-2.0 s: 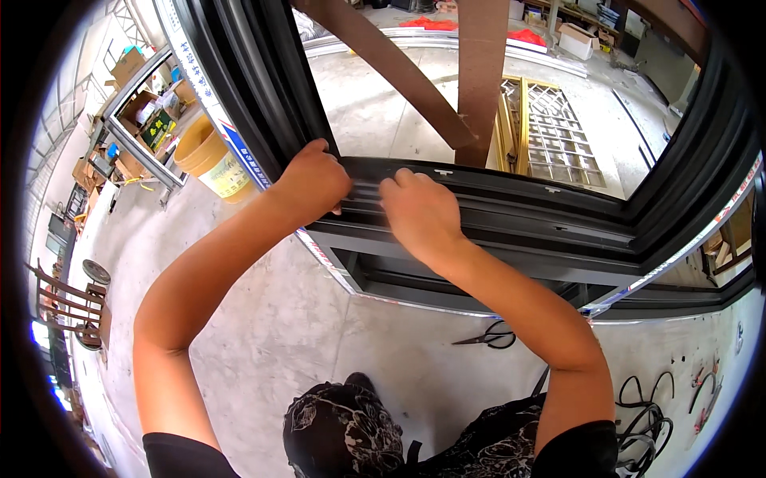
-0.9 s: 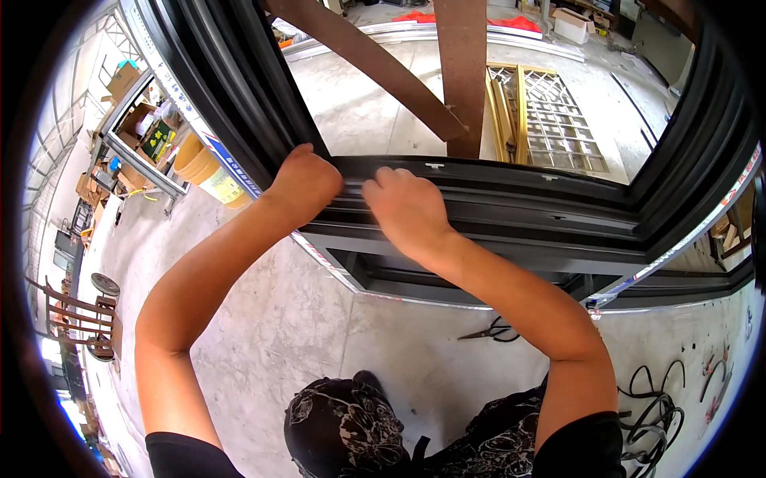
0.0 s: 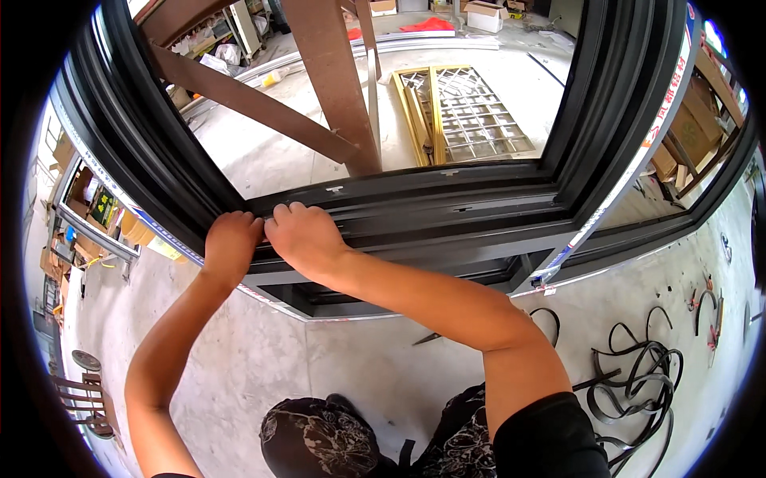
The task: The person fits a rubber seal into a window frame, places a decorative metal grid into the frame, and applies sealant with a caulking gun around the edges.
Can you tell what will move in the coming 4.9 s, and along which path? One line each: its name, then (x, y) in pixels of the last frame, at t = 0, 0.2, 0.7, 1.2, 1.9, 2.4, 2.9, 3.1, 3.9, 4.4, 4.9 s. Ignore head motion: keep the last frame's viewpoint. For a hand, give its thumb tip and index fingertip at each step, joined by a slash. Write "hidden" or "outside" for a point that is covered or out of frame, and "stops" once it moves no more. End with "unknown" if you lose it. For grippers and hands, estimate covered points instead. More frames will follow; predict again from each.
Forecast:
black rubber seal strip: hidden hidden (296, 226) (301, 228) (374, 259) (378, 262) (358, 251) (375, 232) (377, 233) (374, 239) (365, 239)
left hand: (257, 234)/(254, 236) (260, 233)/(258, 233) (273, 235)/(270, 230) (289, 234)/(282, 226) (287, 232)/(283, 226) (300, 233)/(292, 227) (302, 230)/(293, 225) (313, 233)/(304, 226) (316, 235)/(307, 228) (326, 230)/(319, 222) (325, 227)/(318, 221)
right hand: (288, 237)/(285, 233) (291, 235)/(288, 232) (330, 236)/(328, 230) (317, 231)/(325, 223) (314, 235)/(327, 225) (315, 236)/(328, 225) (369, 278)/(372, 256) (399, 240)/(410, 228) (394, 236)/(406, 231) (390, 244)/(401, 238) (370, 238)/(382, 234)

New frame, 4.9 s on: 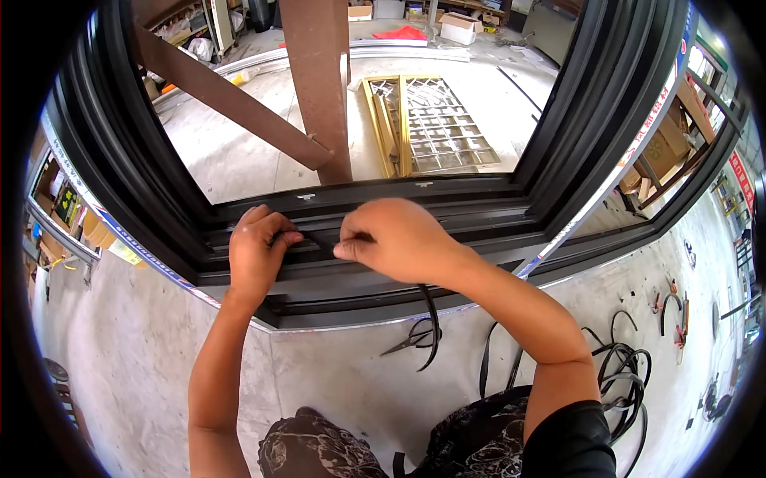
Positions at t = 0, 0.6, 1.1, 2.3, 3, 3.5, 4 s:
black rubber seal strip: (337, 250) (351, 233) (343, 233) (332, 232) (339, 229) (363, 228) (380, 226)
left hand: (294, 237)/(287, 230) (270, 240)/(262, 233) (302, 241)/(294, 230) (319, 232)/(312, 227) (261, 239)/(253, 235) (249, 241)/(241, 238) (247, 242)/(240, 238)
right hand: (344, 250)/(356, 245) (364, 228)/(378, 225) (359, 231)/(376, 225) (341, 231)/(350, 226) (347, 229)/(356, 224) (378, 225)/(388, 224) (392, 227)/(401, 223)

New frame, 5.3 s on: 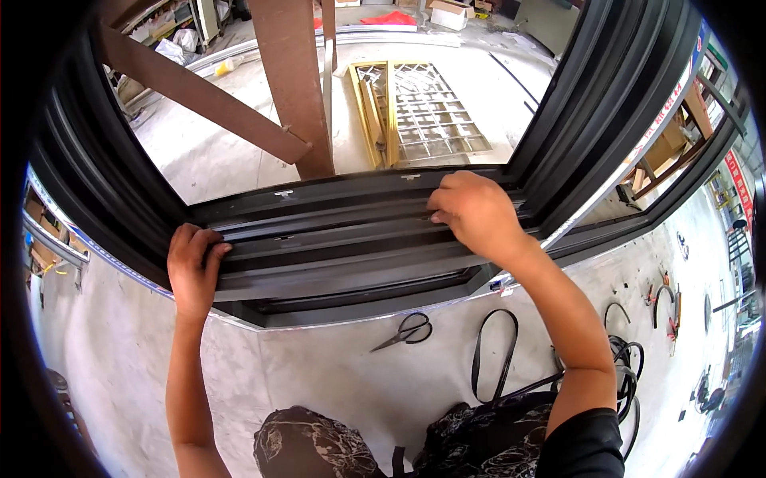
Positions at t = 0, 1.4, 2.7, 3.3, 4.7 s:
black rubber seal strip: (401, 220) (357, 227) (446, 209) (462, 218) (462, 216)
left hand: (222, 246)/(214, 241) (260, 280)/(250, 283) (415, 213)/(418, 207) (499, 212)/(495, 204) (500, 202)/(489, 196)
right hand: (438, 215)/(439, 210) (266, 243)/(275, 241) (484, 291)/(487, 283) (442, 320)/(444, 313) (409, 349)/(408, 342)

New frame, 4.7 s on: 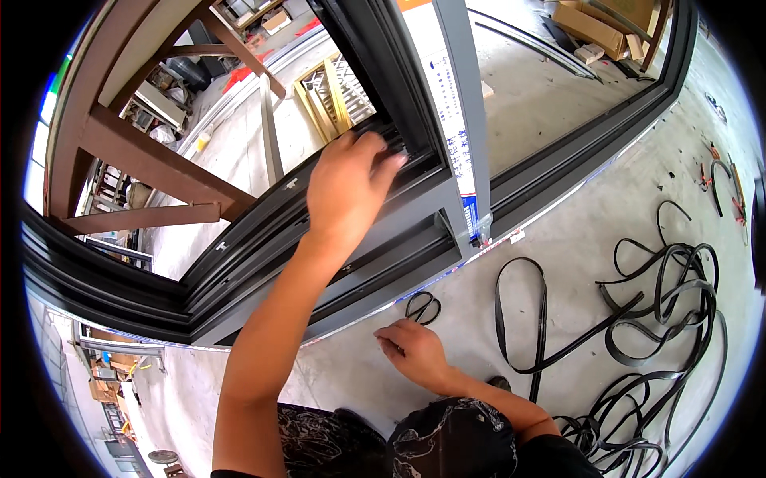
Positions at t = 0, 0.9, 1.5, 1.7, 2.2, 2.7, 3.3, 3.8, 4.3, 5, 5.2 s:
black rubber seal strip: (347, 197) (307, 220) (302, 221) hidden hidden hidden hidden hidden hidden hidden hidden
silver decorative metal grid: (345, 96) (345, 96) (345, 96) (345, 96) (345, 96) (345, 96) (345, 96) (345, 96) (345, 96) (345, 96) (400, 89)
left hand: (389, 158)/(373, 158) (345, 184)/(331, 180) (318, 205)/(305, 202) (307, 220)/(297, 213) (294, 229)/(280, 228) (288, 236)/(276, 235) (291, 232)/(280, 231) (287, 232)/(279, 231) (281, 219)/(276, 216) (366, 153)/(239, 167) (426, 131)/(322, 98)
right hand: (384, 341)/(381, 335) (380, 345)/(377, 338) (379, 348)/(375, 341) (383, 347)/(379, 341) (389, 355)/(387, 348) (396, 354)/(395, 349) (423, 357)/(426, 355) (523, 301)/(527, 298) (530, 174)/(535, 176) (436, 132)/(434, 132) (415, 117)/(411, 113)

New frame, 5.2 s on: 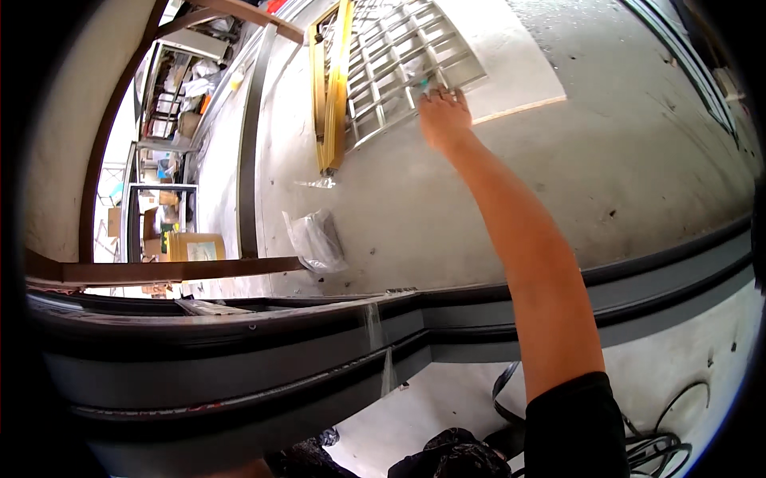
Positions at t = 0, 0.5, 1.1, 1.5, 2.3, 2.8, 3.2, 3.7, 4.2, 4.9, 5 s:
silver decorative metal grid: (401, 69) (442, 67) (610, 172) (633, 209) (617, 211) (616, 215) (619, 220) (626, 237) (672, 247) (678, 279) (651, 276)
long gold frame bar: (339, 84) (339, 84) (339, 84) (544, 180) (494, 170) (449, 220) (434, 369) stops
left hand: (190, 452)/(141, 452) (193, 451)/(142, 436) (232, 463)/(208, 417) (541, 399)/(518, 363) (493, 364)/(483, 342) (475, 327)/(456, 309) (503, 366)/(499, 348) (513, 388)/(531, 375) outside/(593, 463) outside outside/(566, 462)
right hand: (427, 112)/(423, 103) (496, 126)/(496, 118) (685, 325)/(695, 322) (656, 376)/(663, 371) (598, 372)/(595, 365) (589, 366)/(586, 358) (616, 361)/(615, 353) (660, 364)/(652, 355) (701, 379)/(689, 370) (710, 385)/(697, 374) (702, 387)/(693, 374)

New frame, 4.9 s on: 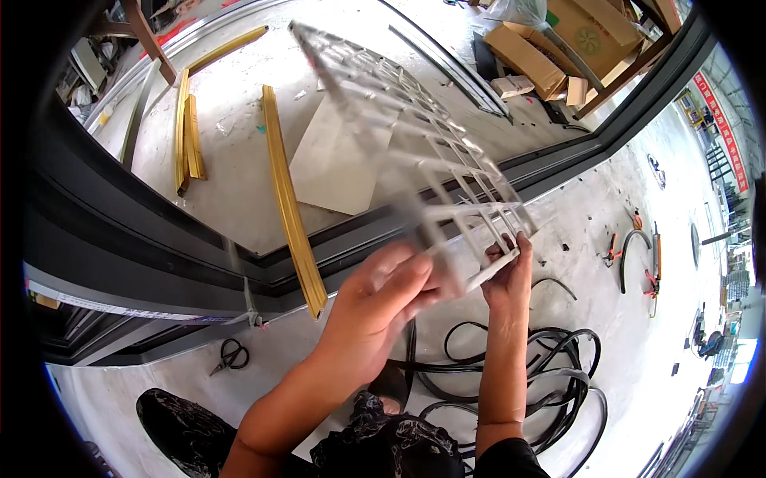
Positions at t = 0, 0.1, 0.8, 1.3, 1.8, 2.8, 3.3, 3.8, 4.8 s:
silver decorative metal grid: (413, 149) (400, 159) (402, 166) (419, 178) (420, 192) (415, 205) (411, 206) (395, 210) (380, 195)
left hand: (426, 265)/(441, 247) (402, 284)/(405, 268) (381, 315)/(387, 306) (383, 314)/(390, 311) (376, 316)/(350, 293) (349, 307)/(356, 313) (347, 314)/(352, 320) (343, 318)/(342, 327) (335, 320)/(339, 325)
right hand: (522, 232)/(505, 235) (514, 235)/(501, 236) (493, 250)/(502, 244) (453, 297)/(473, 283) (461, 306)/(476, 300) (467, 303)/(479, 300) (462, 312)/(469, 305) (444, 324)/(448, 318) (431, 327)/(433, 320)

